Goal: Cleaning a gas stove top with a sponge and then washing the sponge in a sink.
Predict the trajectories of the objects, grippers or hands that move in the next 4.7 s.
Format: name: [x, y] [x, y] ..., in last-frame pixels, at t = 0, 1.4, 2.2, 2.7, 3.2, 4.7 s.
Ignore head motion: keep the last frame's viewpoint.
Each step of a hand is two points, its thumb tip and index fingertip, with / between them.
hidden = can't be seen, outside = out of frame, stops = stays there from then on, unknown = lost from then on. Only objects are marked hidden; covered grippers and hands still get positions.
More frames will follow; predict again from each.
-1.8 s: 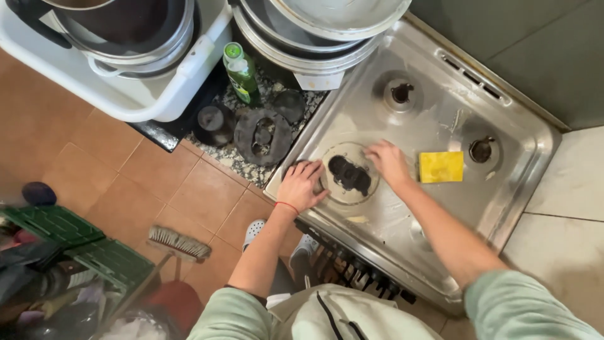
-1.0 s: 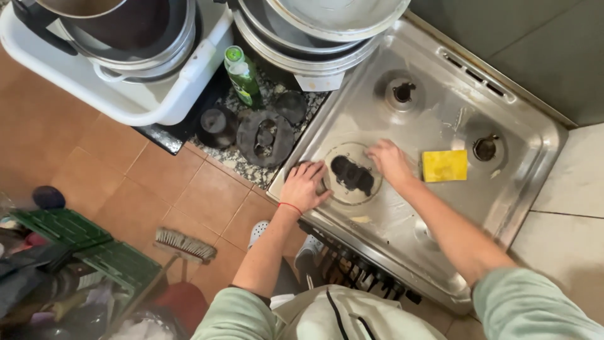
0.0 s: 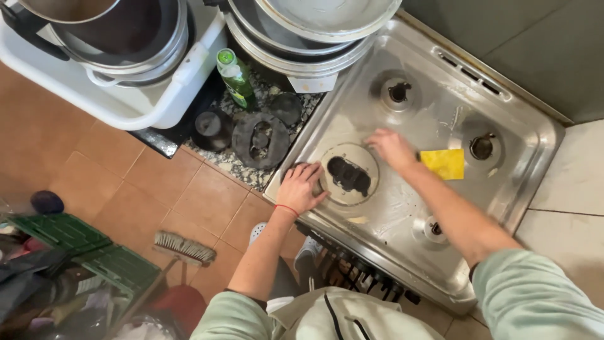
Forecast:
left hand: [326, 192]/[320, 167] [319, 189]/[312, 164] [310, 188]/[306, 166] [309, 188]/[306, 166] [310, 188]/[307, 166] [301, 185]/[300, 163]
right hand: [369, 147]/[361, 143] [379, 142]/[373, 137] [333, 124]/[328, 119] [371, 148]/[369, 134] [380, 145]/[382, 130] [413, 144]/[411, 138]

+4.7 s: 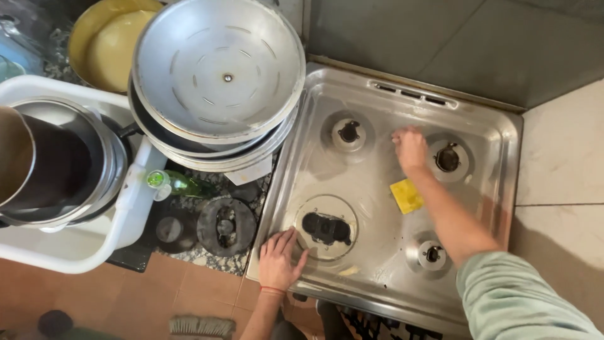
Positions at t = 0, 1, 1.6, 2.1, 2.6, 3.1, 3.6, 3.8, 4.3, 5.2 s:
steel wool scourer: hidden hidden hidden hidden hidden [474, 159] [464, 154] [459, 153] [455, 249] hidden
left hand: [306, 253]/[294, 232] [307, 249]/[297, 228] [304, 248]/[295, 229] [306, 254]/[296, 235] [307, 256]/[298, 237] [303, 254]/[293, 237] [297, 253]/[286, 236] [296, 254]/[286, 238] [283, 251]/[271, 240] [299, 246]/[301, 232]
right hand: [399, 139]/[393, 135] [424, 154]/[423, 155] [427, 170]/[421, 157] [432, 148]/[432, 141] [431, 154]/[432, 147] [476, 154]/[479, 146] [478, 152]/[469, 141] [475, 161]/[468, 154] [458, 253]/[451, 244] [415, 296]/[414, 291]

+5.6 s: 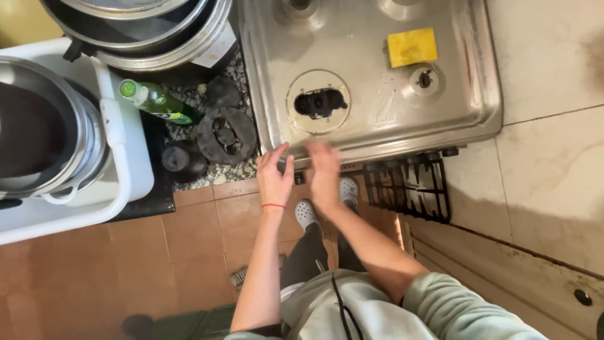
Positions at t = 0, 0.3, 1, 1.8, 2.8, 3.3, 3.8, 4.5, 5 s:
steel wool scourer: hidden [290, 144] [268, 160] [410, 138] [419, 119] [423, 109] [412, 108] hidden hidden
left hand: [289, 156]/[285, 143] [281, 161]/[276, 148] [257, 173]/[252, 164] [262, 165]/[263, 160] [255, 168]/[258, 167] [256, 172]/[250, 166] [261, 171]/[253, 165] [266, 169]/[261, 165] [270, 169]/[263, 165]
right hand: [316, 169]/[309, 144] [309, 162]/[289, 139] [267, 162]/[265, 141] [409, 145]/[406, 127] [299, 165]/[291, 150] [426, 117]/[419, 101] [419, 115]/[410, 98] [289, 157]/[292, 135] [324, 149]/[308, 133]

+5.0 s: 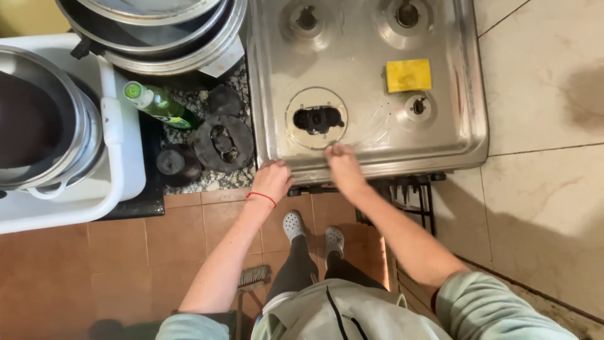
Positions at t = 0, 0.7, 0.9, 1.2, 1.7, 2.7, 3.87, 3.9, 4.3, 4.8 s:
yellow and green sponge: [409, 76] [409, 76] [409, 76] [409, 76] [369, 118] [258, 157] outside outside outside outside
steel wool scourer: hidden [335, 152] [366, 136] [341, 140] [399, 138] [321, 151] [78, 34] [87, 34] outside outside
left hand: [290, 180]/[283, 175] [299, 170]/[294, 163] [302, 168]/[296, 160] [316, 159]/[310, 150] [350, 144]/[349, 101] [264, 172]/[272, 150] [1, 52]/[45, 44] [6, 52]/[49, 44] outside/[19, 22] [20, 0]/[54, 3]
right hand: [344, 166]/[330, 147] [346, 173]/[331, 152] [376, 155]/[364, 132] [366, 159]/[341, 136] [409, 161]/[398, 142] [324, 160]/[323, 144] [76, 36]/[87, 17] [81, 36]/[91, 16] [71, 5]/outside outside

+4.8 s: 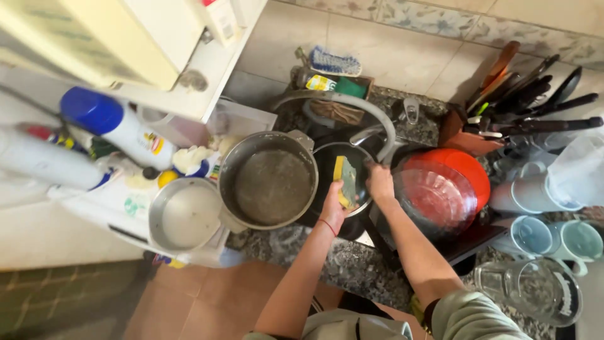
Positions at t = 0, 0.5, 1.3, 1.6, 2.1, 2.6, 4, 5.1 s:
yellow and green sponge: [345, 181] [327, 173] [307, 169] [313, 173] [291, 186] [276, 191] [262, 243] [265, 140]
gray metal pot with side handles: [269, 180] [269, 180] [269, 180] [269, 180] [269, 180] [232, 214] [251, 186] [243, 180]
chrome faucet handle: [412, 110] [374, 115] [359, 117] stops
left hand: [339, 183]/[349, 183] [317, 173]/[334, 174] [308, 176]/[295, 175] [317, 201]/[298, 176] [301, 236]/[294, 218] [203, 268]/[200, 267] [280, 159]/[271, 146] [240, 144]/[231, 128]
right hand: [375, 173]/[370, 161] [389, 119]/[373, 132] [321, 166]/[299, 160] [316, 163]/[307, 158] [286, 197]/[291, 176] [269, 196]/[283, 183] [258, 213]/[252, 218] [256, 157]/[244, 138]

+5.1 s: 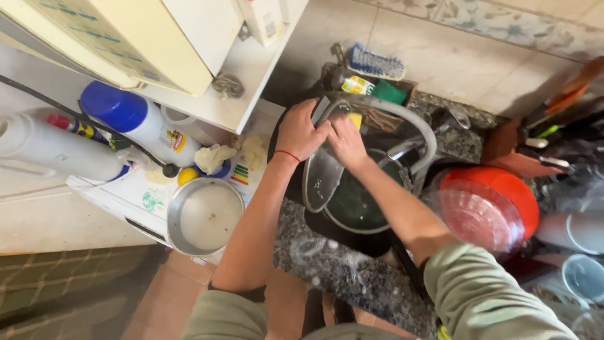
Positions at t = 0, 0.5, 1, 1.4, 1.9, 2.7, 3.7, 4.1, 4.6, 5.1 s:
yellow and green sponge: [352, 121] [335, 153] [348, 167] [344, 158] [345, 166] [318, 129] [315, 127] [317, 128] [319, 128] [304, 164]
left hand: [327, 121]/[320, 103] [326, 120]/[321, 103] [332, 128]/[330, 104] [330, 133]/[328, 105] [331, 138]/[334, 110] [301, 121]/[302, 106] [297, 121]/[298, 107] [297, 119]/[302, 105] stops
right hand: [331, 138]/[326, 116] [316, 157]/[314, 149] [345, 185]/[336, 185] [325, 160]/[325, 148] [339, 182]/[333, 179] [318, 123]/[319, 121] [308, 136]/[312, 109] [288, 190]/[274, 185] [315, 121]/[317, 119] [308, 166]/[307, 154]

